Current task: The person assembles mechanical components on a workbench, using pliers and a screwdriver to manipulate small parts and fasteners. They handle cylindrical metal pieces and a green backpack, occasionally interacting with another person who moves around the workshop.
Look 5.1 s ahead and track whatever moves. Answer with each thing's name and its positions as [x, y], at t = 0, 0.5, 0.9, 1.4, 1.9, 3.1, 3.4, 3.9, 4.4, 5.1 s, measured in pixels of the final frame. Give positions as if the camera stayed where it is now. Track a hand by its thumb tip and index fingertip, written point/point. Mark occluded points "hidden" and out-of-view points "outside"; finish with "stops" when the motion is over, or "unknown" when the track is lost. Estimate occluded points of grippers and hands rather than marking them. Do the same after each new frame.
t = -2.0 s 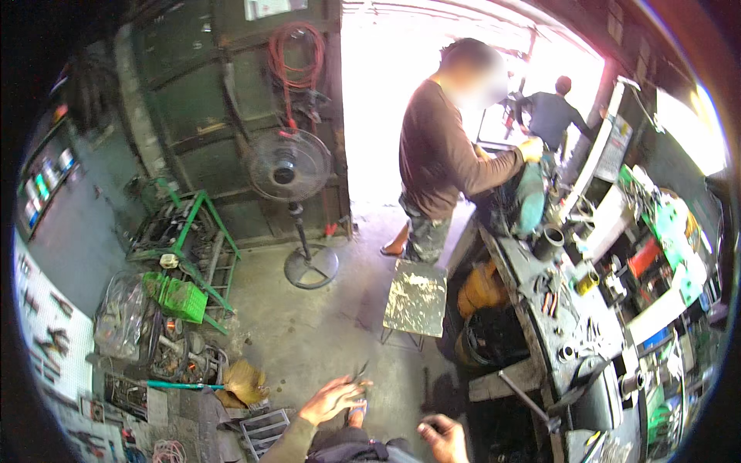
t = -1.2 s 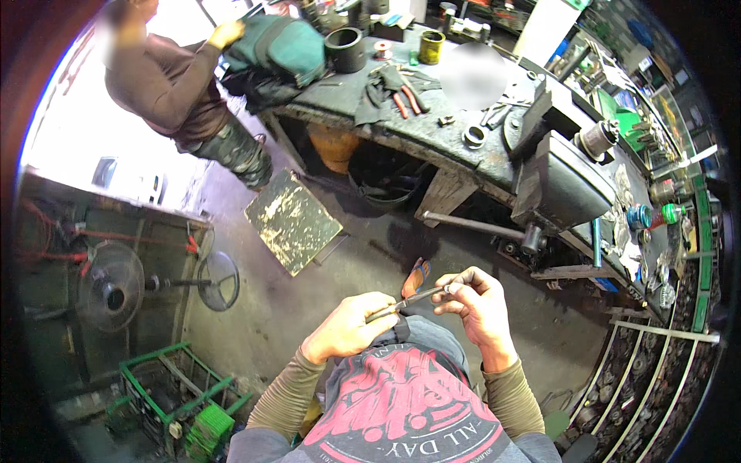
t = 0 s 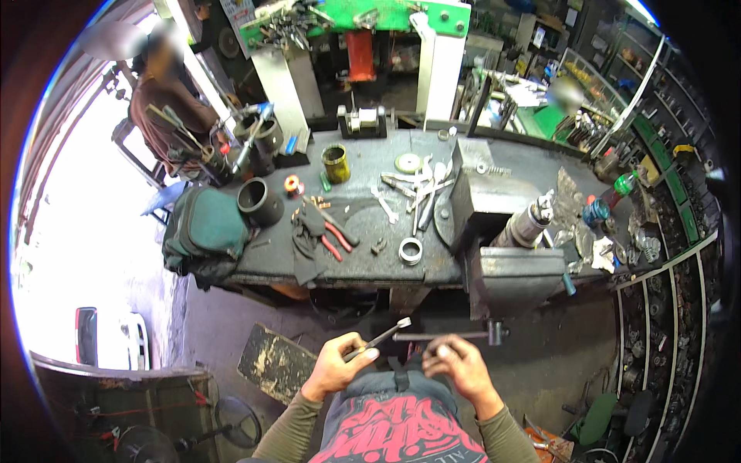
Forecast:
dark metal pliers gripping a small part: [373, 343] [326, 322] [324, 325] [322, 406] [336, 408] [326, 312] [314, 292] [272, 315] [313, 287] [359, 291]
left hand: [375, 354]/[364, 357] [333, 326]/[328, 331] [325, 336]/[321, 343] [337, 423]/[326, 417] [351, 430]/[338, 419] [335, 331]/[325, 336] [315, 306]/[320, 315] [267, 324]/[273, 335] [308, 293]/[312, 305] [344, 293]/[358, 307]
right hand: [439, 350]/[433, 353] [467, 281]/[471, 281] [448, 247]/[452, 246] [434, 324]/[434, 318] [428, 337]/[428, 329] [433, 342]/[429, 333] [388, 319]/[391, 317] [370, 344]/[368, 337] [437, 346]/[435, 334] [384, 295]/[380, 292]

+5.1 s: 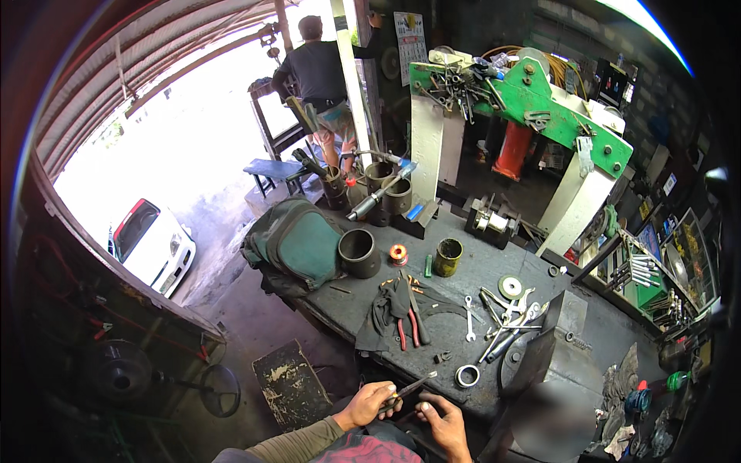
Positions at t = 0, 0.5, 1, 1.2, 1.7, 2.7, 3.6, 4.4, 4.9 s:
dark metal pliers gripping a small part: [406, 390] [416, 365] [388, 348] [385, 352] [394, 327] [301, 281] [315, 288] [329, 284] [327, 286]
large soldering iron with dark handle: [376, 196] [376, 196] [376, 196] [376, 196] [376, 196] [398, 199] [487, 237] [467, 252] [477, 257]
left hand: [393, 385]/[397, 401] [407, 353]/[404, 374] [383, 334]/[384, 355] [381, 337]/[372, 360] [382, 317]/[388, 339] [289, 284]/[305, 298] [305, 289]/[319, 304] [317, 287]/[331, 302] [315, 288]/[329, 304]
right hand: [424, 404]/[423, 397] [426, 364]/[424, 367] [395, 353]/[396, 354] [392, 355]/[392, 355] [417, 333]/[420, 333] [388, 222]/[393, 222] [500, 262]/[512, 256] [482, 258]/[486, 254] [488, 271]/[502, 279]

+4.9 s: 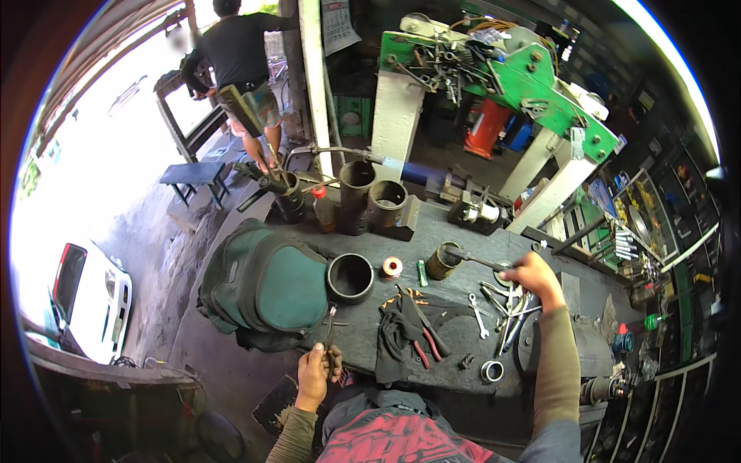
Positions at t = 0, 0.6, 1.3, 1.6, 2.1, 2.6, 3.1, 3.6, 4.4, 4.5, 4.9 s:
dark metal pliers gripping a small part: [328, 335] [320, 328] [294, 336] [293, 343] [330, 330] [392, 286] [394, 326] [400, 328] [409, 330] [410, 329] [409, 315]
large soldering iron with dark handle: [489, 265] [395, 211] [372, 217] stops
small green lighter: [421, 273] [422, 273] [422, 273] [416, 269] [392, 257] [366, 243] stops
left hand: [316, 343]/[336, 353] [308, 337]/[330, 346] [285, 345]/[305, 353] [285, 353]/[306, 359] [321, 337]/[336, 346] [389, 297]/[384, 296] [391, 333]/[391, 338] [395, 340]/[400, 351] [412, 329]/[419, 337] [413, 331]/[417, 341] [410, 320]/[410, 329]
right hand: [501, 276]/[512, 279] [386, 222]/[387, 230] [421, 284]/[432, 282] [415, 275]/[429, 276] [410, 328]/[415, 316] [416, 340]/[418, 329] [412, 315]/[411, 308] [414, 317]/[413, 315] [412, 341]/[410, 340] [415, 349]/[412, 347] [444, 361]/[442, 354]

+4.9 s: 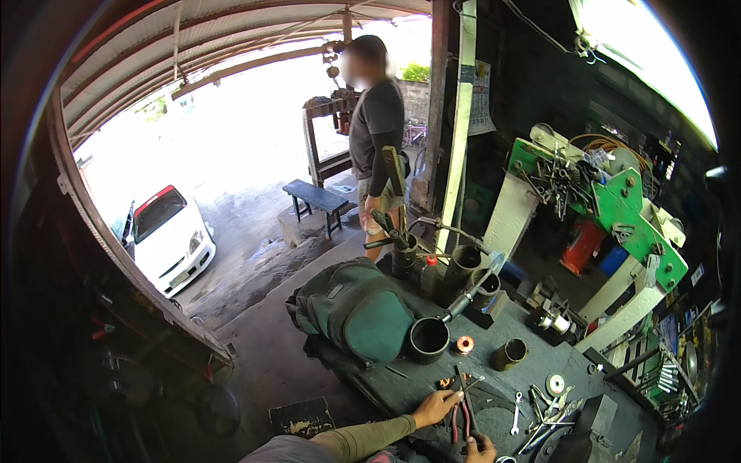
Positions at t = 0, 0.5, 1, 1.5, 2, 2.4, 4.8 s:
dark metal pliers gripping a small part: [463, 390] [450, 390] [449, 386] [446, 386] [455, 392] [452, 390] [462, 393]
left hand: [462, 393]/[458, 403] [449, 391]/[446, 404] [442, 384]/[440, 397] [443, 390]/[439, 403] [449, 388]/[449, 403] [448, 390]/[447, 404] [459, 390]/[456, 405]
right hand: [472, 438]/[473, 432] outside outside outside outside outside unknown

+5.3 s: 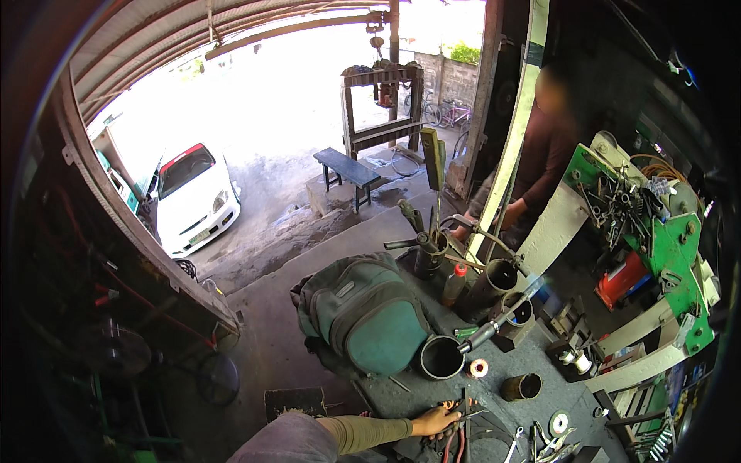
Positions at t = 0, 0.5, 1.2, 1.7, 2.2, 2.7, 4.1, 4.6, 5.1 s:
large soldering iron with dark handle: [496, 323] [496, 323] [496, 323] [496, 323] [496, 323] [503, 319] [522, 336] [523, 322] [522, 323]

